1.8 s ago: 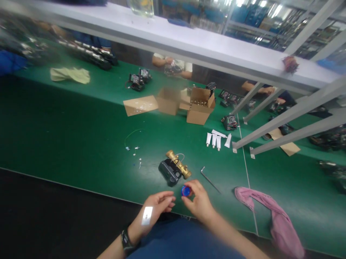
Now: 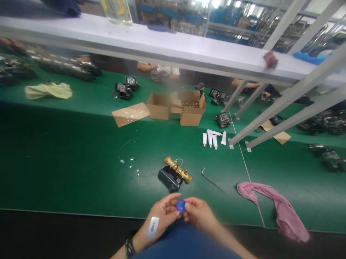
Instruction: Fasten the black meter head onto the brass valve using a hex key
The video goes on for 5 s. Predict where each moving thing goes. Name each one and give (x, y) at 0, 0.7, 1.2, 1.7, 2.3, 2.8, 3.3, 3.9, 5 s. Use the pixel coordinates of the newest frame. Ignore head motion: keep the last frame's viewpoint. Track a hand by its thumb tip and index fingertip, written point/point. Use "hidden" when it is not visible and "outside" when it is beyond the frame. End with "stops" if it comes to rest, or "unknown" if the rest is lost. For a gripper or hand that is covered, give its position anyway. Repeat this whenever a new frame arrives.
blue round cap: (181, 206) (192, 194) (187, 185) (180, 177) (180, 176) (180, 177) stops
metal hex key: (211, 181) (211, 181) (211, 181) (211, 181) (211, 181) (211, 181) (206, 175) (193, 164) (187, 168)
left hand: (181, 213)/(182, 198) (195, 195)/(193, 192) (191, 183)/(185, 183) (179, 184)/(175, 182) (183, 178)/(179, 171) (182, 177)/(180, 170) (183, 176)/(181, 173) (182, 179)/(179, 174) (180, 180)/(179, 174)
right hand: (187, 205)/(183, 204) (197, 193)/(193, 191) (191, 184)/(188, 182) (182, 174)/(181, 173) (182, 173)/(179, 173) (182, 173)/(180, 173) (210, 180)/(210, 177) (194, 165)/(193, 165) (186, 170)/(186, 170)

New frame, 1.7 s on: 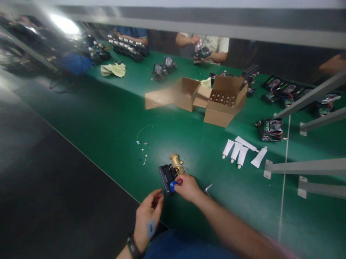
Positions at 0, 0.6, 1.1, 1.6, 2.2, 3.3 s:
blue round cap: (174, 186) (174, 186) (173, 187) (172, 189) (169, 191) (167, 191)
metal hex key: (208, 191) (208, 191) (208, 191) (210, 193) (189, 184) (182, 183)
left hand: (163, 199)/(162, 192) (172, 192)/(172, 181) (174, 189)/(175, 181) (174, 190)/(173, 184) (170, 193)/(170, 185) (168, 193)/(169, 186)
right hand: (176, 185)/(175, 183) (176, 184)/(174, 181) (176, 184)/(175, 183) (210, 207)/(213, 202) (180, 194)/(181, 192) (171, 192)/(173, 190)

